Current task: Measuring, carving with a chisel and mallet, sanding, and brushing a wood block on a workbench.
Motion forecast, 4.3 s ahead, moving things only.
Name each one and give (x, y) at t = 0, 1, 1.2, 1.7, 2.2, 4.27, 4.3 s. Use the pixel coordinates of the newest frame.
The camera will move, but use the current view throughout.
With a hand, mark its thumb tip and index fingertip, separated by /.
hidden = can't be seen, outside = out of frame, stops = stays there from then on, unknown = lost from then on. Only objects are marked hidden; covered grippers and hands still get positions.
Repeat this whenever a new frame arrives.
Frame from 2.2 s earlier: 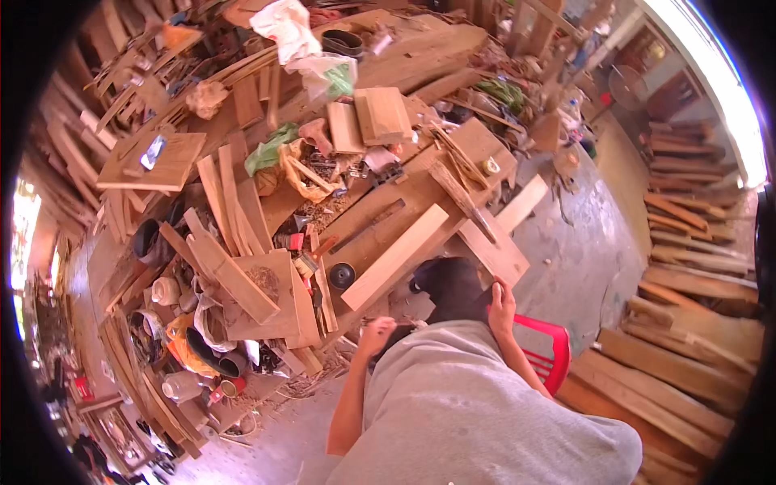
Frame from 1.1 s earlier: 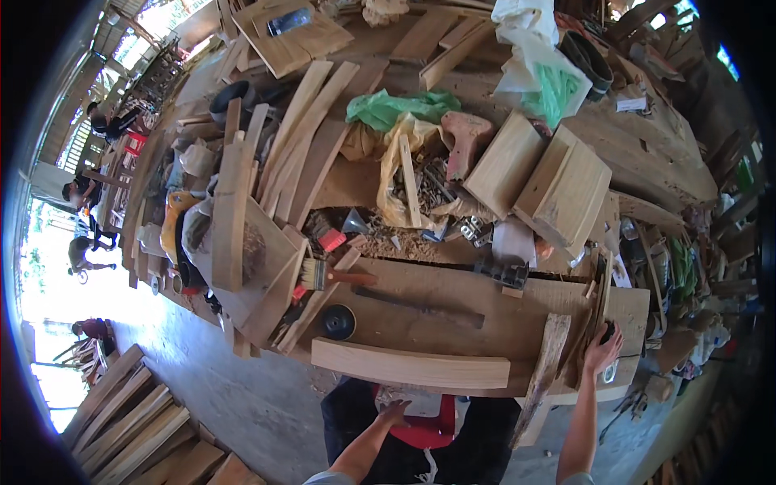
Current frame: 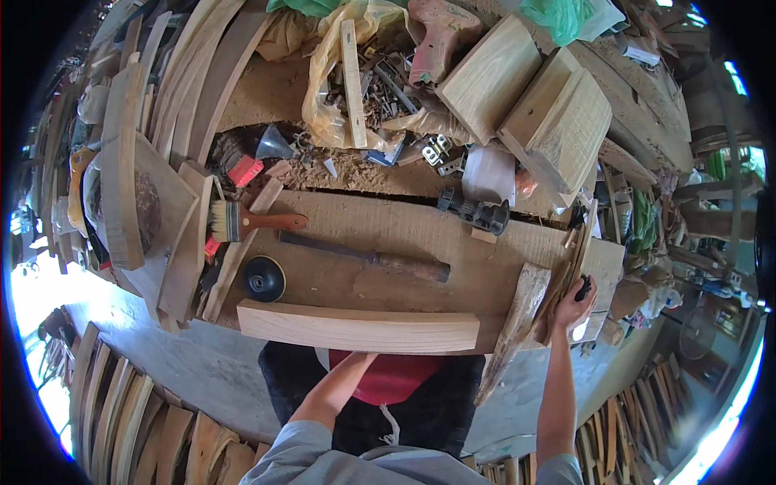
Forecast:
long pale curved plank: (358, 330) (358, 330) (358, 330) (359, 326) (355, 313) stops
small black device: (583, 289) (602, 268) (613, 262) (580, 303) stops
red plastic chair: (388, 376) (374, 350) (370, 351) (375, 359) (373, 343) (378, 352) (378, 352)
left hand: (417, 349)/(414, 326) (408, 359)/(391, 344) (411, 358)/(400, 341) (399, 352)/(384, 328) (399, 344)/(382, 324) (332, 318)/(317, 298) (330, 316)/(316, 296)
right hand: (583, 278)/(591, 275) (601, 259)/(607, 252) (612, 247)/(623, 241) (418, 317)/(426, 320) (423, 300)/(427, 315) (405, 321)/(428, 300) (398, 324)/(420, 304)

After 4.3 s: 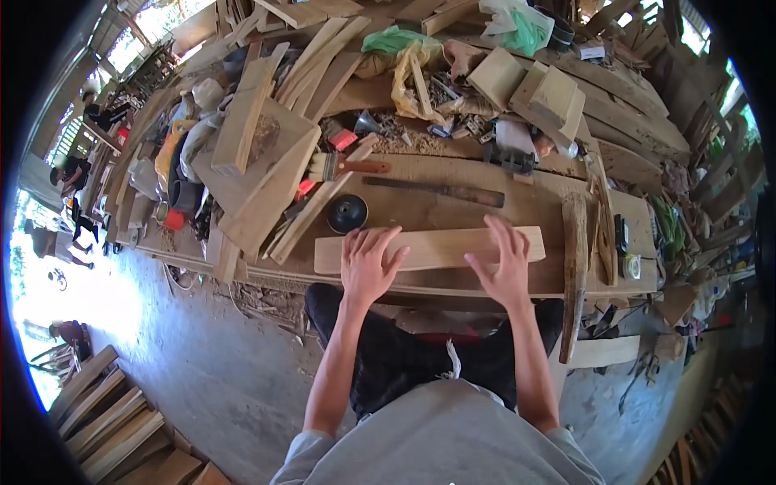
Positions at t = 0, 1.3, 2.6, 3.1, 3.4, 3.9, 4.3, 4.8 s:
long pale curved plank: (430, 249) (415, 243) hidden (404, 129) (484, 173) (353, 60) (237, 107) (212, 128)
left hand: (407, 250)/(396, 228) (406, 266)/(380, 225) (206, 137)/(184, 137) (315, 192)/(310, 141) (402, 230)/(397, 179) (304, 123)/(282, 87) (222, 134)/(206, 121) (209, 142)/(195, 134)
right hand: (471, 253)/(488, 223) (535, 227)/(543, 202) (488, 319)/(493, 306) (488, 299)/(493, 285) (496, 312)/(498, 300) (520, 242)/(522, 244) (531, 242)/(533, 248) (525, 239)/(527, 245)

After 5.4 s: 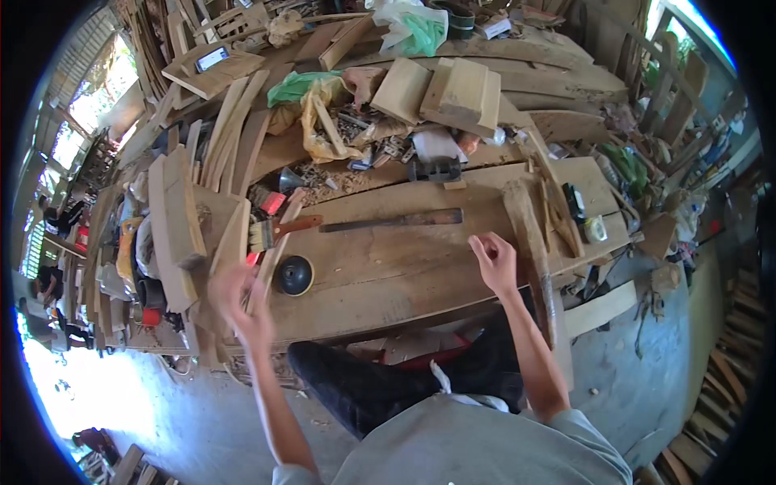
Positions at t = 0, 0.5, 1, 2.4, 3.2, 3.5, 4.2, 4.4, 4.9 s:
short rectangular wood block: (466, 90) (457, 85) (460, 79) (412, 279) (386, 284) (392, 282) (380, 287) stops
silver and yellow tape measure: (595, 229) (595, 229) (595, 229) (595, 229) (605, 227) (608, 226) (413, 335) (422, 336) (458, 249)
left hand: (256, 281)/(253, 269) (322, 303)/(324, 306) (325, 302)/(326, 309) (418, 306)/(390, 257) (392, 308)/(360, 261) (410, 305)/(378, 259) (383, 319)/(397, 310) (395, 327)/(401, 320) (307, 327)/(315, 336)
right hand: (472, 239)/(477, 241) (426, 105)/(460, 80) (470, 76)/(480, 67) (431, 231)/(433, 194) (559, 208)/(579, 197) (592, 215)/(609, 206) (396, 349)/(393, 302) (398, 351)/(405, 309) (443, 256)/(462, 225)

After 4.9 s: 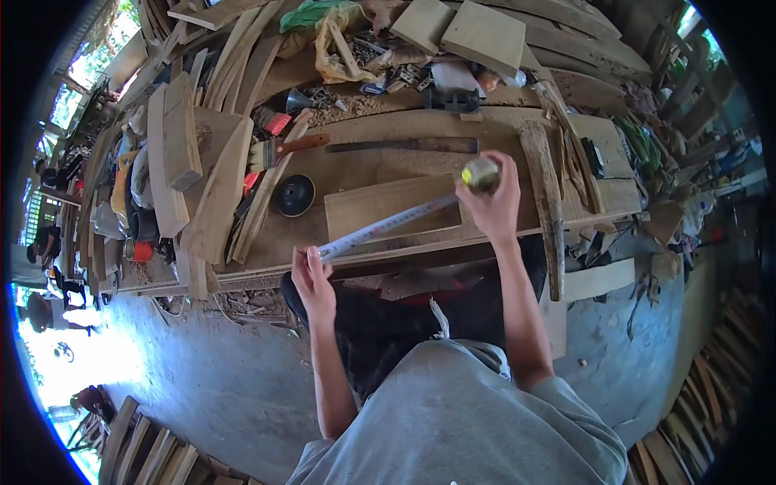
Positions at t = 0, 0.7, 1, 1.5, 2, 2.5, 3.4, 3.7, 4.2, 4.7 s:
silver and yellow tape measure: (480, 173) (464, 159) (469, 163) (472, 171) (471, 169) (502, 228) (481, 230) (516, 210) (480, 216) (508, 178)
left hand: (308, 246)/(316, 257) (322, 242)/(327, 252) (321, 233)/(325, 244) (331, 232)/(326, 236) (335, 230)/(327, 227) (328, 178)/(322, 180) (320, 193)/(318, 192) (301, 229)/(300, 229) (330, 231)/(322, 223) (306, 231)/(309, 222)
right hand: (461, 183)/(484, 155) (446, 167)/(467, 142) (451, 169)/(477, 145) (451, 175)/(479, 150) (452, 173)/(477, 149) (478, 223)/(503, 217) (459, 235)/(483, 227) (495, 215)/(515, 191) (459, 220)/(483, 194) (488, 180)/(510, 157)

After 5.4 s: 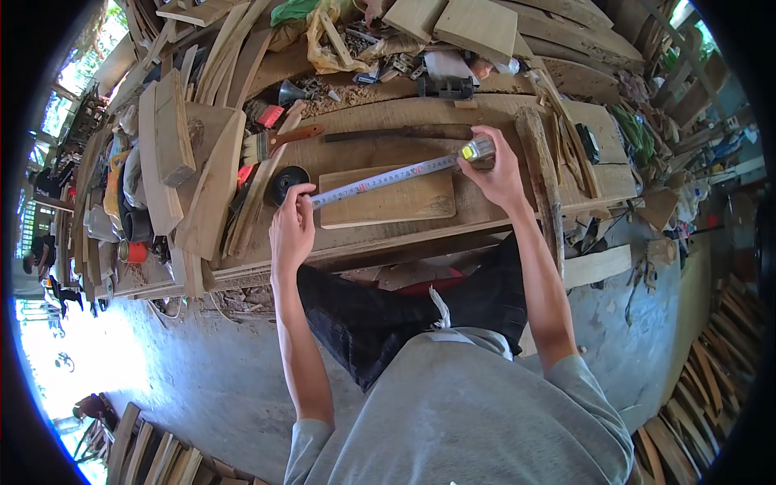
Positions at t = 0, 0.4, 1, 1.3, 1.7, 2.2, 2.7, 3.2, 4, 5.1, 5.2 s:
silver and yellow tape measure: (478, 149) (496, 225) (463, 215) (458, 177) (458, 149) (477, 153) (489, 205) (498, 188) (491, 156) (594, 162) (629, 169)
left hand: (308, 198)/(311, 190) (317, 177)/(322, 175) (317, 185)/(320, 182) (314, 224)/(314, 215) (323, 231)/(318, 223) (304, 208)/(302, 204) (318, 176)/(317, 176) (314, 220)/(312, 218) (304, 194)/(301, 196) (405, 218)/(379, 177) (410, 217)/(384, 175)
right hand: (461, 161)/(473, 131) (477, 232)/(499, 213) (456, 223)/(471, 201) (459, 197)/(466, 165) (469, 164)/(465, 137) (463, 156)/(479, 139) (469, 206)/(489, 197) (482, 193)/(505, 162) (476, 163)/(501, 130) (594, 150)/(602, 164) (624, 156)/(633, 168)

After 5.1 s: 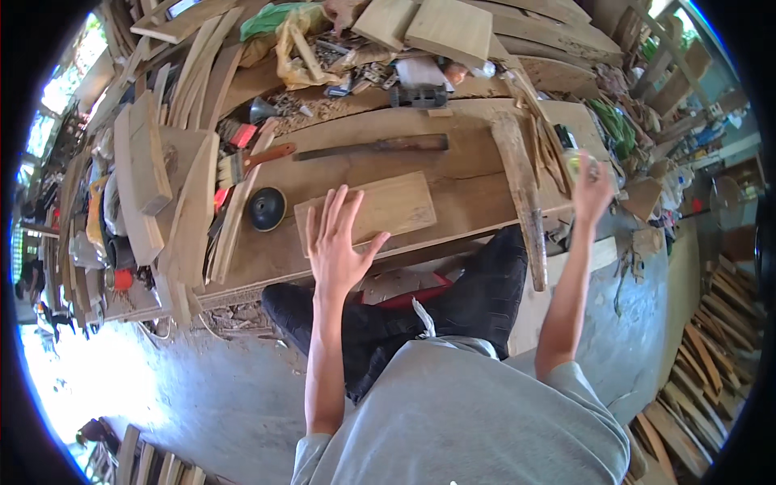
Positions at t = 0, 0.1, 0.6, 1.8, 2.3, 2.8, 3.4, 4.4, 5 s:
silver and yellow tape measure: (580, 166) (616, 170) (610, 172) (605, 175) stops
wooden-handled chisel: (372, 145) (372, 145) (372, 145) (260, 191) (223, 211) (274, 179) (257, 192) (275, 194) (290, 174)
rough wooden club mallet: (521, 196) (521, 196) (521, 196) (521, 196) (521, 196) (521, 196) (521, 196) (521, 196) (522, 172)
tiny wood piece: (440, 113) (440, 113) (440, 113) (443, 121) (393, 210) (370, 207) stops
left hand: (387, 232)/(360, 192) (392, 231)/(364, 189) (396, 228)/(370, 185) (276, 166)/(275, 170) (217, 168)/(225, 195) (280, 129)/(288, 147) (255, 142)/(262, 174) (294, 146)/(286, 185) (317, 125)/(303, 159)
right hand: (580, 154)/(587, 167) (611, 158)/(620, 168) (602, 166)/(612, 165) (447, 124)/(449, 115) (399, 221)/(395, 198) (366, 219)/(367, 178) (367, 203)/(372, 191) (363, 205)/(371, 189) (518, 198)/(543, 179)

